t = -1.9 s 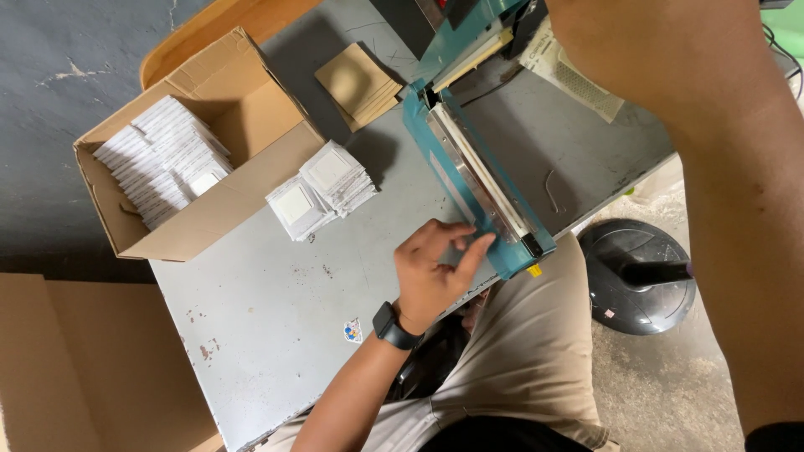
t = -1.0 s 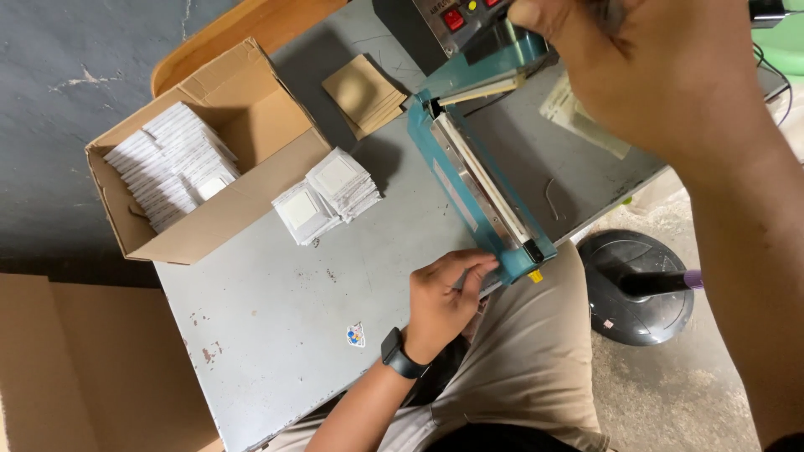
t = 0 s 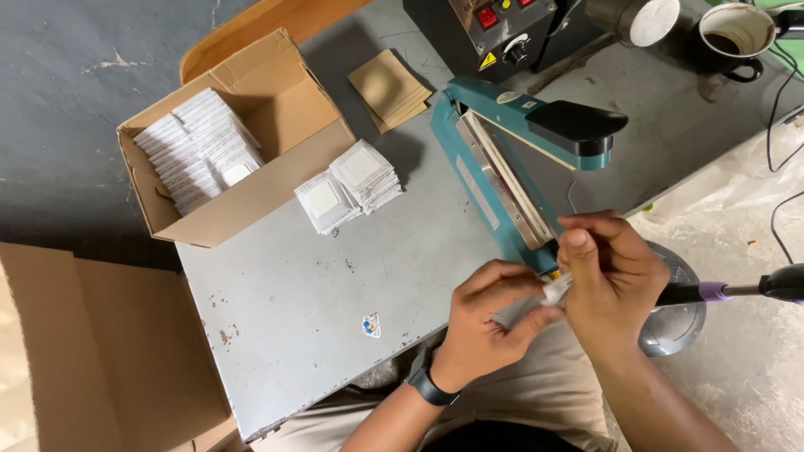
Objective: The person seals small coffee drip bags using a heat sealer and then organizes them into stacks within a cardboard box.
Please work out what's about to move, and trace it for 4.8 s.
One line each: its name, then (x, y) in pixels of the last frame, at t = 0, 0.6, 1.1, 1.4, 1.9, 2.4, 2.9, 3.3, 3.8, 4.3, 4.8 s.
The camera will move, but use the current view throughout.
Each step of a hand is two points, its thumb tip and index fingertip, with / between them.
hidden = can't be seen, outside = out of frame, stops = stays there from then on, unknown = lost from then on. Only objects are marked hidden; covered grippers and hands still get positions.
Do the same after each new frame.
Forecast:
white coffee drip bag: (559, 289) (516, 291) (513, 296) (514, 300) (502, 290) (476, 186) stops
teal heat sealer arm with black handle: (534, 119) (534, 119) (534, 119) (534, 119) (534, 119) (534, 119) (524, 143) (522, 161) (519, 166) (514, 169) (511, 171)
left hand: (559, 317)/(547, 286) (495, 288)/(500, 290) (493, 290)/(500, 291) (492, 289)/(500, 291) (510, 300)/(500, 275) (473, 187)/(462, 166) stops
right hand: (580, 226)/(567, 227) (537, 267)/(543, 253) (533, 288)/(533, 284) (537, 289)/(538, 284) (535, 285)/(544, 283) (670, 136)/(659, 122) (533, 167)/(529, 151) (511, 182)/(508, 156) (520, 182)/(510, 155) (526, 189)/(512, 156) (528, 191)/(511, 163)

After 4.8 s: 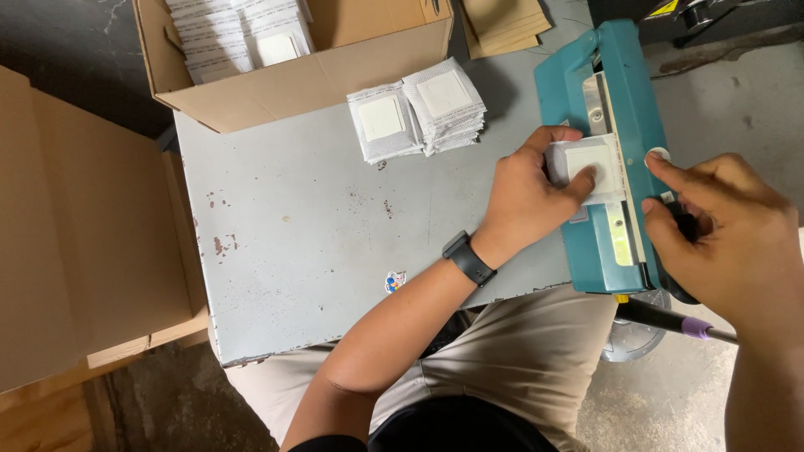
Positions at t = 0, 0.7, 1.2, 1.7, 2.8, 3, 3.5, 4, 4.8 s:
white coffee drip bag: (587, 169) (586, 170) (584, 170) (585, 170) (602, 230) (612, 252) (601, 261) (605, 273) (593, 305)
teal heat sealer arm with black handle: (648, 166) (647, 168) (644, 167) (651, 168) (698, 150) stops
left hand: (590, 173)/(580, 142) (588, 175)/(577, 145) (586, 173)/(576, 146) (588, 172)/(579, 146) (590, 247)/(565, 212) (586, 258)/(564, 223) (583, 261)/(591, 250) (577, 286)/(580, 263) (551, 299)/(550, 290)
right hand: (656, 197)/(655, 156) (646, 203)/(653, 161) (647, 204)/(654, 161) (649, 202)/(653, 160) (661, 245)/(672, 246) (647, 262)/(654, 259) (600, 272)/(643, 273) (605, 285)/(643, 282) (618, 333)/(617, 327)

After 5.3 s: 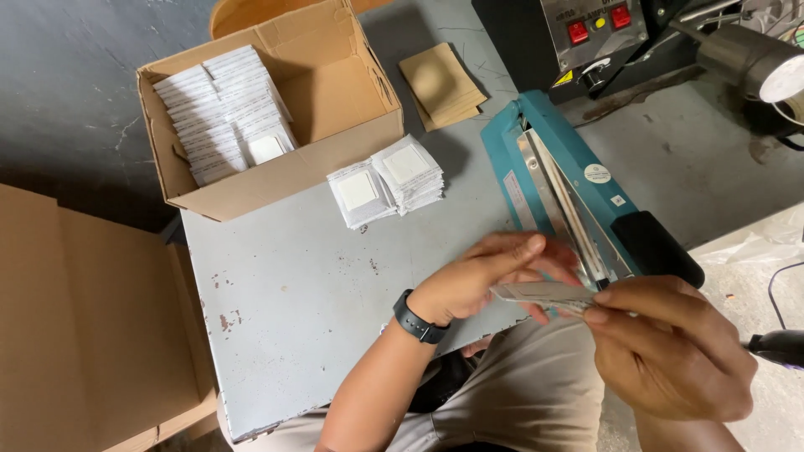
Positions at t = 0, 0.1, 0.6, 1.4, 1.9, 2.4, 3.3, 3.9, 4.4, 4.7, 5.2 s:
white coffee drip bag: (543, 295) (547, 289) (531, 218) (535, 217) (531, 218) (531, 219) (532, 219) (531, 220) (522, 209) (527, 264) (526, 280)
teal heat sealer arm with black handle: (602, 187) (602, 187) (602, 187) (585, 197) (575, 198) (572, 200) (569, 200) (570, 203) (596, 189) stops
left hand: (539, 239)/(574, 263) (538, 248)/(591, 262) (507, 210)/(506, 203) (524, 222)/(516, 209) (523, 224)/(515, 209) (524, 225)/(516, 211) (522, 227)/(515, 213) (532, 222)/(513, 201) (520, 225)/(509, 196) (522, 283)/(520, 249) (523, 263)/(527, 256)
right hand: (601, 293)/(597, 309) (598, 286)/(601, 304) (680, 202)/(683, 205) (607, 236)/(599, 205) (601, 239)/(594, 211) (596, 242)/(592, 213) (602, 246)/(586, 212) (601, 247)/(583, 212) (673, 259)/(697, 229) (579, 270)/(596, 247) (571, 263)/(567, 264)

